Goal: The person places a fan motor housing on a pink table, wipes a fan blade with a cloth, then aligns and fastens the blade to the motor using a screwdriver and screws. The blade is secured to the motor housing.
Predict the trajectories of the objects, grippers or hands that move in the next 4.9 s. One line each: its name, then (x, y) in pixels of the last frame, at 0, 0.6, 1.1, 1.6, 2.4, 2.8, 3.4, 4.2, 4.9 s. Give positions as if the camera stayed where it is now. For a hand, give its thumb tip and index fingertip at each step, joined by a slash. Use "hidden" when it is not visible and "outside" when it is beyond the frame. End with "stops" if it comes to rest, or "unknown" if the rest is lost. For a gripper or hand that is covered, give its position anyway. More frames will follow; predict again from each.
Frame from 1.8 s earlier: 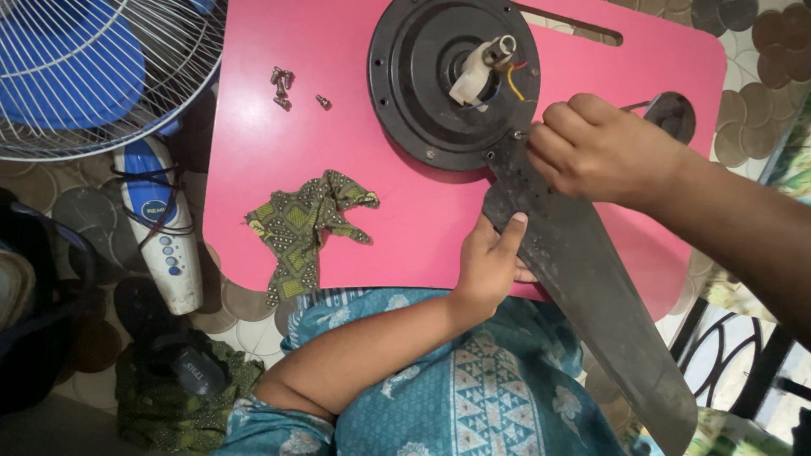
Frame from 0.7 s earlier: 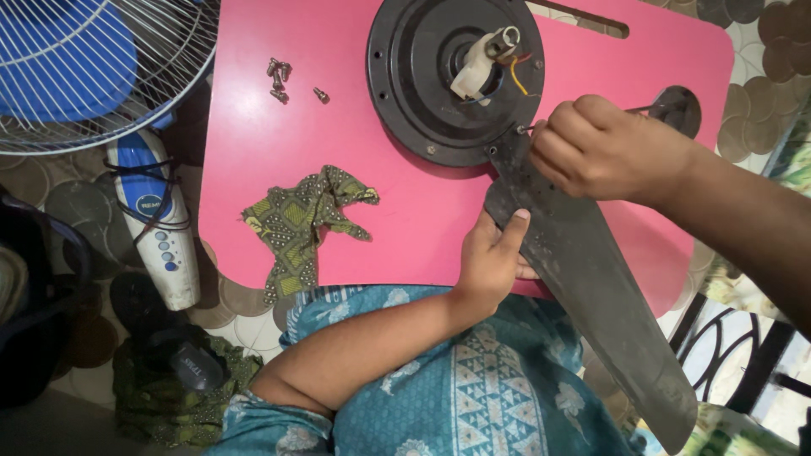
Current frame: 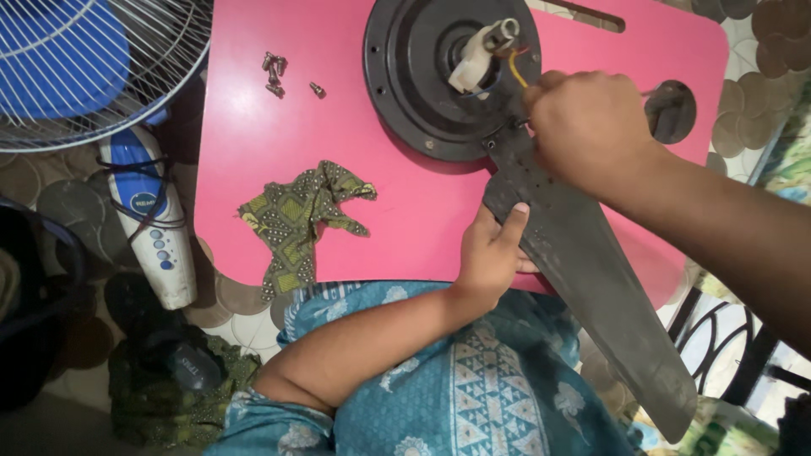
round black fan motor housing: (452, 68) (452, 68) (448, 68) (446, 70) (441, 77) (447, 72) (470, 66) (492, 52) (492, 52)
long dark fan blade: (589, 272) (587, 271) (617, 233) (637, 249) stops
thin metal screwdriver: (596, 106) (584, 167) (613, 115) (582, 111) (586, 124) (593, 103) (672, 137) (620, 97) (598, 104)
left hand: (523, 208)/(521, 197) (528, 216)/(512, 205) (486, 166)/(499, 135) (497, 166)/(517, 135) (497, 164)/(504, 140) (497, 170)/(513, 137) (569, 149)/(597, 128) (643, 78)/(650, 47) (635, 68)/(625, 59)
right hand: (553, 131)/(545, 112) (562, 184)/(569, 168) (605, 136)/(600, 119) (581, 127)/(569, 104) (554, 143)/(561, 135) (558, 130)/(565, 120) (636, 137)/(631, 127) (594, 87)/(579, 81) (572, 91)/(567, 78)

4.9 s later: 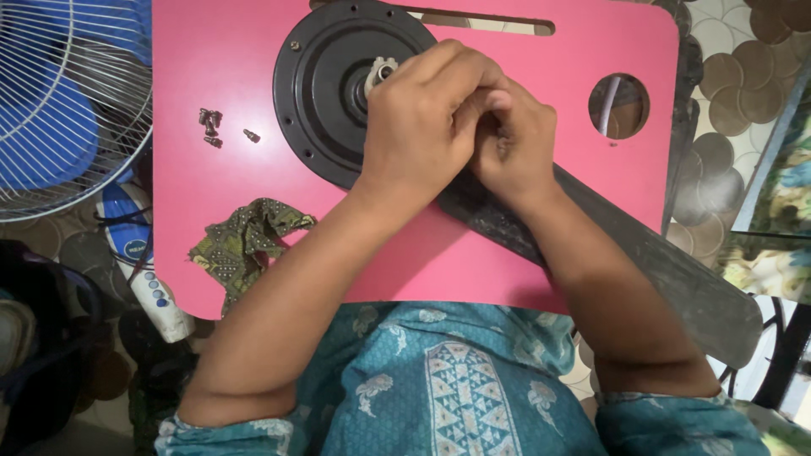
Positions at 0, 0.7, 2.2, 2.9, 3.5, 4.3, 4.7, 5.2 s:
round black fan motor housing: (359, 94) (361, 108) (355, 95) (367, 108) (364, 108) stops
thin metal screwdriver: (497, 117) (495, 129) (519, 105) (562, 150) (561, 146) (485, 132) (492, 142) (511, 158)
small metal screw: (252, 136) (252, 136) (252, 136) (252, 136) (252, 136) (267, 153) (276, 164) (464, 181)
small metal screw: hidden (466, 139) (448, 134) stops
left hand: (505, 83)/(492, 77) (460, 131)/(444, 134) (435, 167)/(346, 64) (444, 172)/(343, 80) (441, 170)/(338, 77) (234, 151)/(249, 139) (278, 170)/(258, 153) (447, 192)/(435, 148)
right hand: (484, 103)/(473, 92) (472, 116)/(478, 110) (516, 149)/(520, 115) (540, 155)/(545, 157) (538, 151)/(545, 151) (496, 130)/(470, 87) (464, 160)/(462, 141) (475, 184)/(470, 169)

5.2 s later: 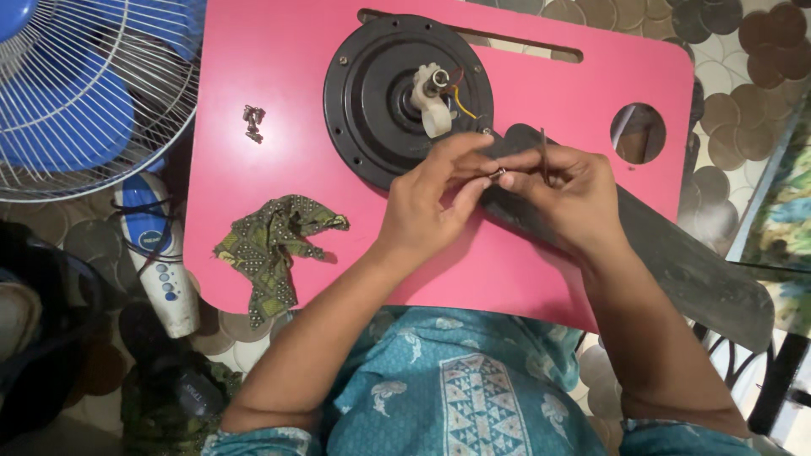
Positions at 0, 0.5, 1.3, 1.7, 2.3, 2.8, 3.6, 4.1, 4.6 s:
thin metal screwdriver: (544, 155) (500, 164) (483, 162) (494, 160) (521, 157) (538, 156) (529, 161) (506, 156) (507, 162)
small metal screw: (498, 174) (468, 159) (462, 165) stops
left hand: (485, 181)/(480, 138) (447, 179)/(452, 156) (448, 178)/(446, 163) (448, 176)/(448, 157) (461, 166)/(456, 155) (461, 163)/(456, 150) (461, 179)/(451, 152) stops
right hand: (507, 178)/(502, 163) (483, 165)/(479, 150) (477, 168)/(480, 162) (483, 176)/(474, 148) (532, 165)/(521, 162) (537, 173)/(516, 165) (522, 172)/(504, 157) (508, 164)/(493, 156) (490, 173)/(502, 173)

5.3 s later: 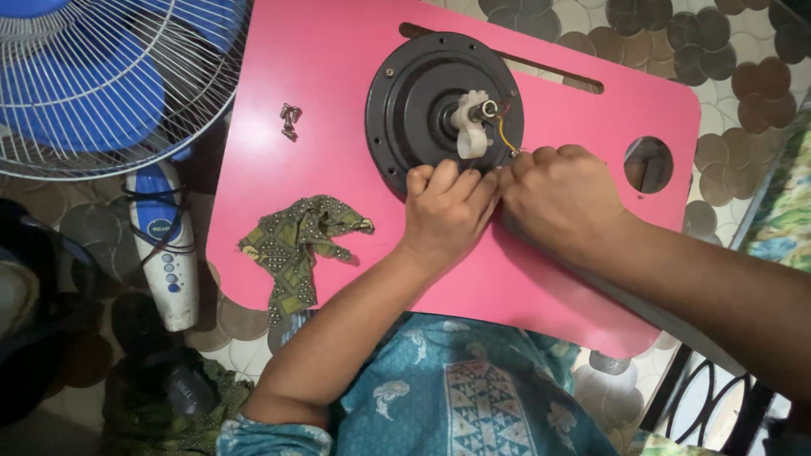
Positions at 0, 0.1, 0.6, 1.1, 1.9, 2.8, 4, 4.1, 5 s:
thin metal screwdriver: (557, 170) (558, 168) (568, 169) (557, 176) (541, 181) stops
right hand: (523, 190)/(529, 185) (522, 190)/(522, 172) (530, 203)/(526, 186) (559, 193)/(543, 166) (560, 205)/(543, 178) (554, 199)/(539, 180) (548, 208)/(536, 185) (548, 206)/(537, 185) (545, 202)/(538, 185)

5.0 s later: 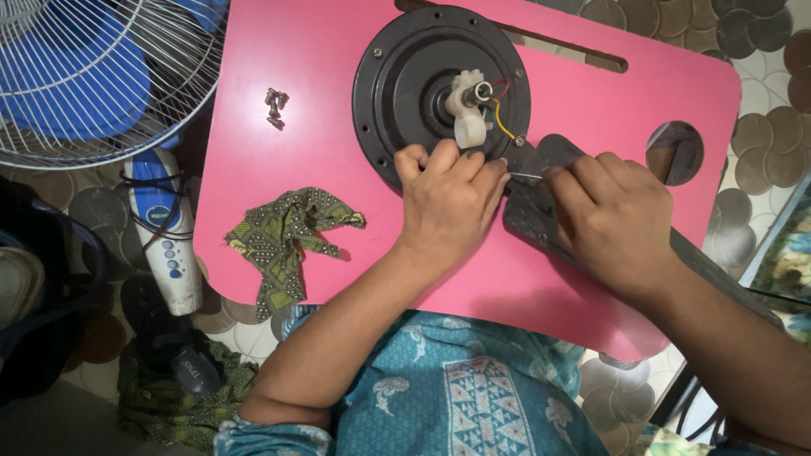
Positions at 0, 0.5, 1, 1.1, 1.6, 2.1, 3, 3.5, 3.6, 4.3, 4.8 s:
round black fan motor housing: (441, 101) (438, 101) (437, 104) (436, 102) (435, 104) (432, 101) (428, 109) (418, 105) stops
thin metal screwdriver: (553, 179) (553, 178) (550, 175) (548, 174) (544, 173) (543, 173) (557, 180) (544, 175) (541, 174) (525, 169) (539, 168)
left hand: (506, 177)/(499, 167) (503, 184)/(503, 156) (499, 177)/(496, 164) (498, 179)/(495, 165) (502, 180)/(493, 168) (491, 182)/(495, 162) (484, 190)/(479, 167) (480, 180)/(478, 160) (479, 179)/(479, 160) (488, 173)/(470, 167) (481, 182)/(479, 166)
right hand: (560, 196)/(552, 178) (562, 188)/(555, 177) (562, 182)/(549, 173) (559, 196)/(548, 173) (554, 200)/(539, 171) (550, 194)/(539, 169) (527, 192)/(525, 181) (521, 185)/(527, 178) (522, 186)/(523, 176) (495, 185)/(508, 164) (509, 179)/(505, 173)

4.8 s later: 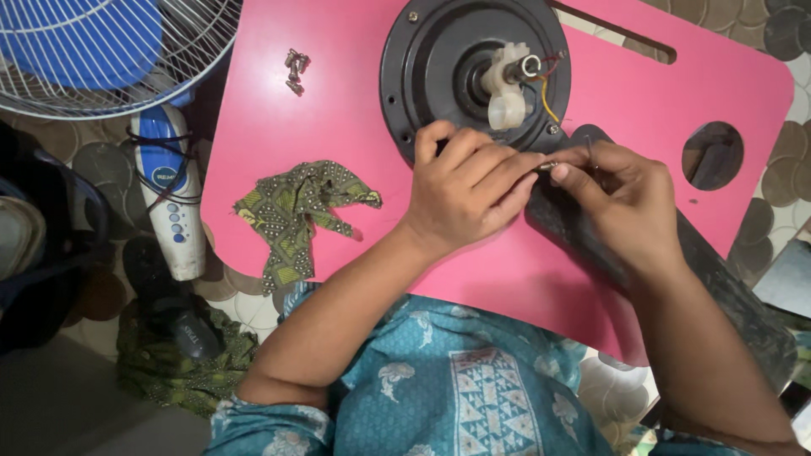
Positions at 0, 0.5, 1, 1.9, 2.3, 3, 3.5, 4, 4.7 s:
thin metal screwdriver: (592, 162) (592, 163) (553, 178) (576, 146) (581, 169) (632, 175) (616, 167) (652, 156) (605, 150)
left hand: (532, 170)/(534, 152) (537, 174)/(545, 155) (490, 147)/(495, 138) (522, 171)/(524, 145) (530, 173)/(536, 151) (534, 165)/(531, 152) (534, 163)/(531, 151) (661, 155)/(732, 135) (615, 152)/(645, 133)
right hand: (556, 171)/(552, 164) (552, 172)/(549, 159) (553, 175)/(540, 150) (557, 165)/(556, 133) (582, 181)/(584, 169) (588, 186)/(585, 163) (587, 176)/(590, 154) (558, 177)/(554, 140) (558, 161)/(547, 172)

